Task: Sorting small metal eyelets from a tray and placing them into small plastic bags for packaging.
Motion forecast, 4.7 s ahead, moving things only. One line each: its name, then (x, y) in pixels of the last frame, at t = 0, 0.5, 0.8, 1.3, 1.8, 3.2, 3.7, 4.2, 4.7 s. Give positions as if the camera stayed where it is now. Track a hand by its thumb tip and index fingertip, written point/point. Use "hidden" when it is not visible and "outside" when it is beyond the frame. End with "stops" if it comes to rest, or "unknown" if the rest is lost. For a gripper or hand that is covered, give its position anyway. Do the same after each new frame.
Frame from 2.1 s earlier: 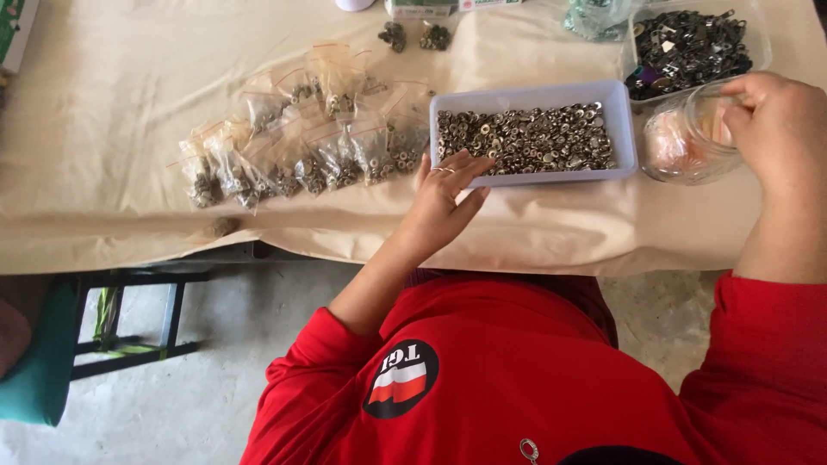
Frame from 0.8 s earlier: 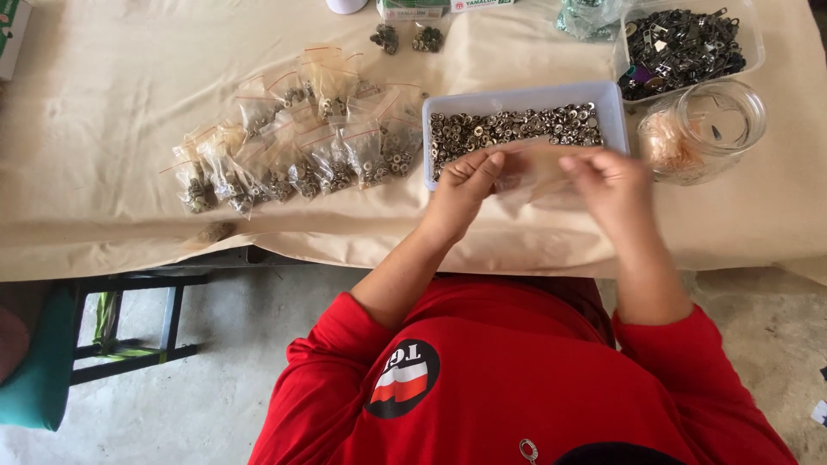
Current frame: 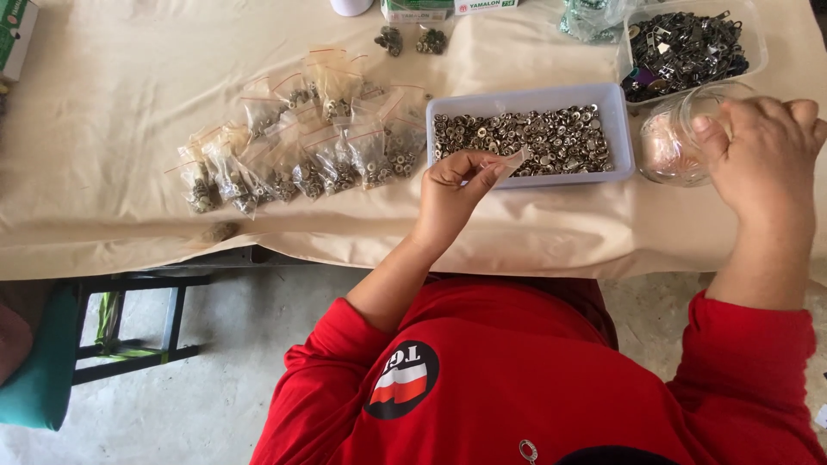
small clear zip bag: (510, 164) (528, 184) (534, 196) (502, 243) (498, 249) (462, 122) (489, 126) (494, 132) (495, 132)
left hand: (500, 168)/(500, 165) (524, 182)/(523, 172) (527, 193)/(534, 181) (513, 246)/(531, 229) (510, 261)/(534, 230) (480, 136)/(468, 94) (507, 141)/(495, 102) (508, 149)/(501, 110) (506, 150)/(501, 111)
right hand: (699, 113)/(724, 109) (533, 185)/(530, 171) (529, 203)/(526, 189) (514, 253)/(519, 266) (519, 251)/(520, 256) (511, 145)/(506, 140) (523, 156)/(513, 134) (550, 115)/(546, 103) (546, 120)/(540, 108)

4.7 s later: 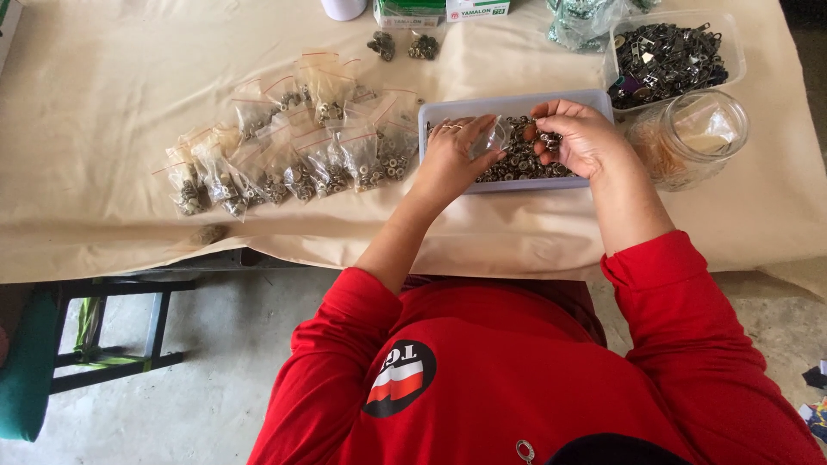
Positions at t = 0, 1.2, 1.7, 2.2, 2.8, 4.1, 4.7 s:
handful of metal eyelets: (549, 139) (541, 125) (536, 115) (543, 125) (528, 116) (515, 123) hidden
right hand: (538, 125)/(532, 114) (533, 114)/(525, 105) (534, 102)/(523, 93) (539, 111)/(534, 105) (532, 115)/(522, 113) (510, 96)/(492, 98) (523, 148)/(519, 142)

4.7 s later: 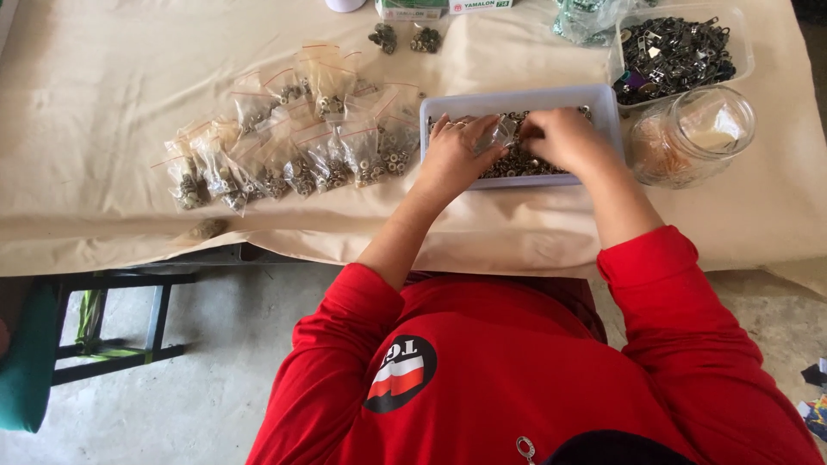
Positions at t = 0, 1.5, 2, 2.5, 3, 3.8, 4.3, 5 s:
right hand: (528, 144)/(524, 138) (517, 122)/(505, 123) (517, 123)/(507, 116) (528, 119)/(522, 116) (540, 154)/(537, 151) (531, 156)/(524, 134) (529, 144)/(529, 135) (526, 123)/(521, 116)

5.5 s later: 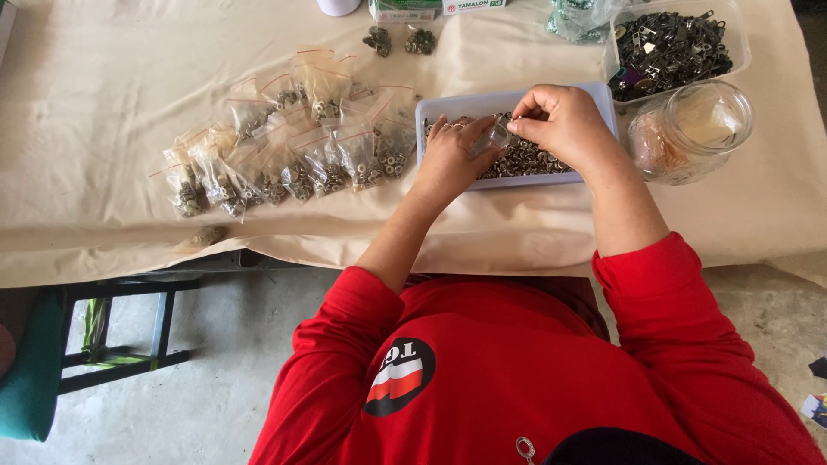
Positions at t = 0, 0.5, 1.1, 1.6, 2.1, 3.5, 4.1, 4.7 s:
right hand: (511, 127)/(515, 124) (513, 126)/(513, 122) (512, 128)/(510, 123) (513, 131)/(506, 117) (513, 135)/(504, 122) (530, 140)/(523, 133) (512, 117)/(509, 117) (503, 119)/(498, 115)

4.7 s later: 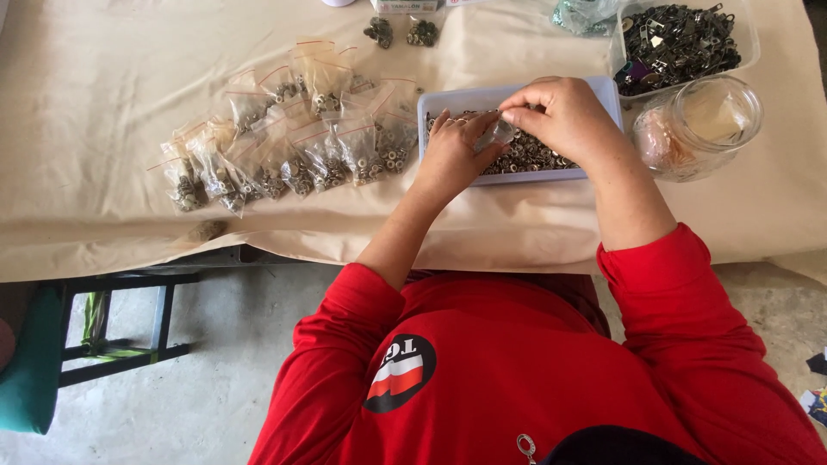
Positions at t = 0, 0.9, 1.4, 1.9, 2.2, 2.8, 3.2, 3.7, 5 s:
right hand: (506, 114)/(501, 110) (546, 146)/(539, 142) (551, 111)/(555, 102) (498, 168)/(517, 158) (531, 132)/(524, 127) (522, 119)/(508, 113) (521, 119)/(506, 116) (518, 122)/(505, 117) (515, 118)/(506, 109)

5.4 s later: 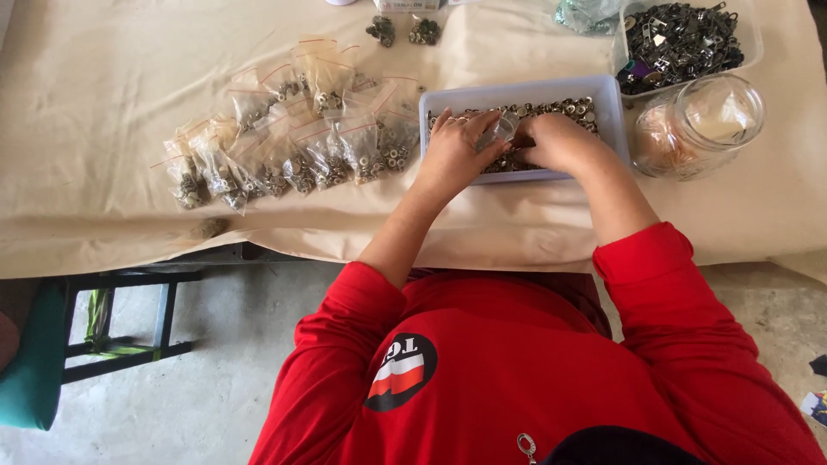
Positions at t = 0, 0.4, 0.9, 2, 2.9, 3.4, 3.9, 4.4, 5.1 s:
small clear zip bag: (499, 130) (499, 129) (500, 130) (496, 129) (515, 168) (370, 74) (369, 100) (362, 104) (362, 104)
left hand: (504, 144)/(499, 113) (505, 147)/(499, 114) (504, 148)/(498, 115) (505, 143)/(500, 113) (519, 163)/(531, 156) (372, 71)/(383, 50) (397, 113)/(409, 98) (388, 116)/(398, 69) (432, 136)/(409, 75)
right hand: (515, 155)/(517, 146) (539, 116)/(534, 108) (530, 115)/(525, 107) (538, 113)/(531, 105) (524, 172)/(533, 164) (610, 219)/(606, 212) (621, 228)/(615, 222) (637, 226)/(632, 212) (726, 83)/(746, 79)

